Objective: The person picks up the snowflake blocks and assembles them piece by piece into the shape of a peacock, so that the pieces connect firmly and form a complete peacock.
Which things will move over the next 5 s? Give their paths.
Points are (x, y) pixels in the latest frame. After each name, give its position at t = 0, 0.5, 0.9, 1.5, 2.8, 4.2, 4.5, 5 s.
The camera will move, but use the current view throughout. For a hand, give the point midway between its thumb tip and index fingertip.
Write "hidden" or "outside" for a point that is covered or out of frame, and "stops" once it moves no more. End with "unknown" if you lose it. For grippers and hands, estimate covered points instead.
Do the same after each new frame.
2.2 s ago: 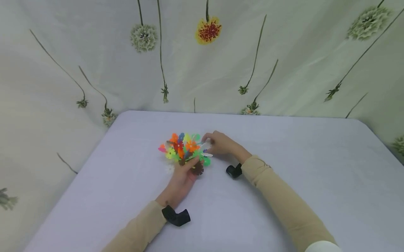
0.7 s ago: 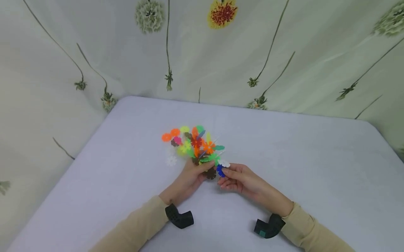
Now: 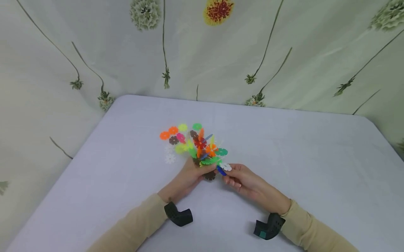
blue snowflake disc: (222, 171) (225, 166) (227, 164) (226, 158) (221, 168) (223, 172) (222, 171) (225, 177)
white snowflake disc: (226, 167) (228, 161) (230, 159) (230, 154) (223, 164) (229, 165) (231, 166) (231, 171)
right hand: (213, 171) (218, 167) (220, 164) (222, 155) (213, 164) (218, 171) (220, 170) (222, 178)

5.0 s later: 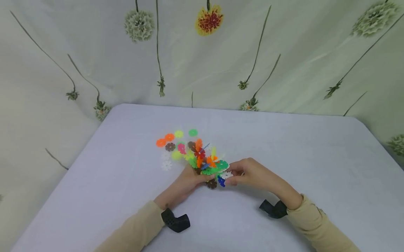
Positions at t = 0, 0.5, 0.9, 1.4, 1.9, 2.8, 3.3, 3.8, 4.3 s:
multicolored snowflake block assembly: (203, 162) (201, 161) (200, 158) (187, 148) (175, 141) (195, 155) (196, 156) (196, 157) (193, 154)
blue snowflake disc: (221, 181) (219, 179) (222, 175) (211, 160) (201, 144) (220, 165) (222, 167) (223, 170) (220, 164)
white snowflake disc: (227, 175) (221, 172) (224, 168) (214, 155) (207, 149) (222, 158) (225, 161) (226, 166) (233, 172)
green snowflake disc: hidden hidden hidden (203, 174) (203, 175) (223, 178) (221, 179) (220, 181) (220, 175)
left hand: (204, 162) (202, 161) (204, 162) (188, 159) (180, 150) (202, 164) (204, 165) (206, 166) (203, 164)
right hand: (218, 182) (212, 175) (214, 174) (207, 157) (196, 174) (215, 179) (215, 180) (214, 181) (224, 169)

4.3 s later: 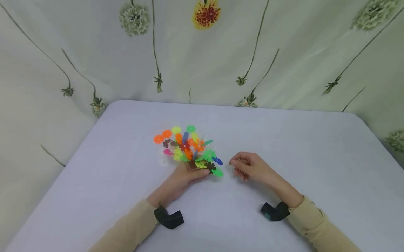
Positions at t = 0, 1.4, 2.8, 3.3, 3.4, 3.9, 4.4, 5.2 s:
multicolored snowflake block assembly: (191, 151) (174, 140) (199, 147) (196, 148) stops
blue snowflake disc: (218, 161) (198, 146) (210, 164) (209, 169) (210, 169) (209, 170) stops
green snowflake disc: (218, 172) (200, 157) (202, 173) (202, 180) (202, 181) (197, 180) stops
left hand: (200, 161) (183, 148) (196, 163) (195, 162) (195, 162) (195, 158) (196, 162) (198, 165)
right hand: (221, 165) (192, 149) (210, 162) (211, 163) (210, 164) (208, 165) (204, 167) (205, 167)

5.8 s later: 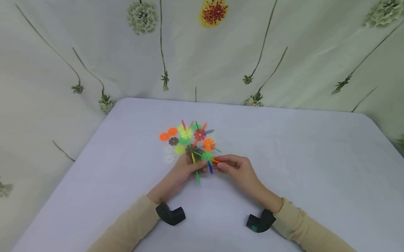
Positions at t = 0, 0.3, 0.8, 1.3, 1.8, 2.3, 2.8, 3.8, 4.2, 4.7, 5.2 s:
multicolored snowflake block assembly: (200, 146) (202, 146) (206, 150) (207, 151) (205, 147) (203, 148) (200, 148) (199, 146) (199, 146) stops
blue snowflake disc: (210, 167) (211, 174) (214, 176) (214, 177) (214, 171) (210, 172) (209, 172) (212, 169) (212, 169) (219, 163) (222, 162)
green snowflake disc: (198, 178) (198, 182) (200, 185) (199, 187) (199, 182) (196, 182) (195, 179) (200, 176) (199, 175) (213, 174) (223, 173)
orange snowflake disc: (215, 162) (217, 168) (219, 171) (219, 172) (218, 166) (215, 167) (215, 168) (217, 165) (217, 164) (221, 156) (222, 154)
right hand: (207, 164) (206, 165) (207, 161) (208, 160) (208, 160) (206, 163) (206, 168) (209, 164) (209, 164) (214, 156) (217, 151)

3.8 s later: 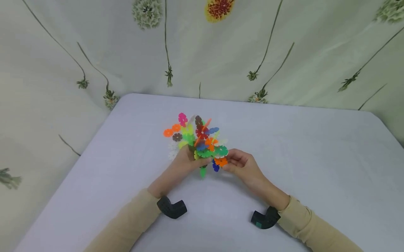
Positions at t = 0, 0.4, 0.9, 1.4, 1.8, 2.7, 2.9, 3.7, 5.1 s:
blue snowflake disc: (216, 166) (216, 165) (223, 160) (226, 159) (227, 157) (220, 152) (219, 153) (225, 157) (226, 150)
white snowflake disc: (242, 162) (242, 162) (242, 162) (242, 162) (242, 162) (241, 156) (243, 155) (229, 164) (228, 156)
green snowflake disc: (203, 172) (203, 172) (217, 171) (227, 170) (230, 169) (225, 162) (223, 164) (227, 171) (228, 164)
orange snowflake disc: (221, 162) (221, 160) (225, 153) (226, 151) (228, 149) (219, 145) (218, 145) (227, 149) (228, 144)
left hand: (203, 150) (201, 150) (200, 155) (207, 157) (206, 155) (201, 149) (202, 147) (209, 157) (208, 153)
right hand: (212, 160) (212, 160) (218, 153) (221, 148) (224, 145) (233, 158) (232, 158) (225, 165) (225, 155)

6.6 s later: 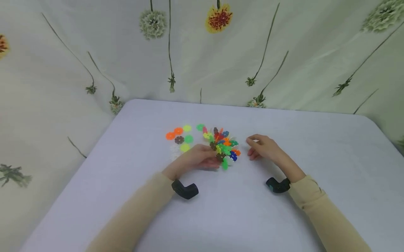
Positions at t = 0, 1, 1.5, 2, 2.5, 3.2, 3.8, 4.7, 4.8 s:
multicolored snowflake block assembly: (221, 145) (232, 142) stops
blue snowflake disc: (234, 155) (243, 153) stops
white snowflake disc: (230, 161) (241, 159) stops
green snowflake disc: (225, 165) (237, 162) stops
orange snowflake disc: (237, 153) (247, 150) stops
yellow snowflake disc: (185, 148) (185, 148) (186, 147) (206, 177) (225, 196) (225, 198) (224, 188) (222, 190) (221, 190)
white snowflake disc: (175, 148) (175, 148) (175, 148) (174, 157) (214, 194) (216, 194) (216, 189) (221, 199) (220, 199)
white snowflake disc: (175, 157) (175, 157) (175, 157) (175, 157) (175, 157) (175, 157) (175, 157) (205, 173) (209, 179)
left hand: (211, 156) (168, 140) (167, 146) (170, 159) (206, 195) (209, 197) (168, 154) (198, 174) (203, 180)
right hand: (239, 140) (187, 151) (177, 149) (198, 175) (217, 193) (217, 194) (214, 188) stops

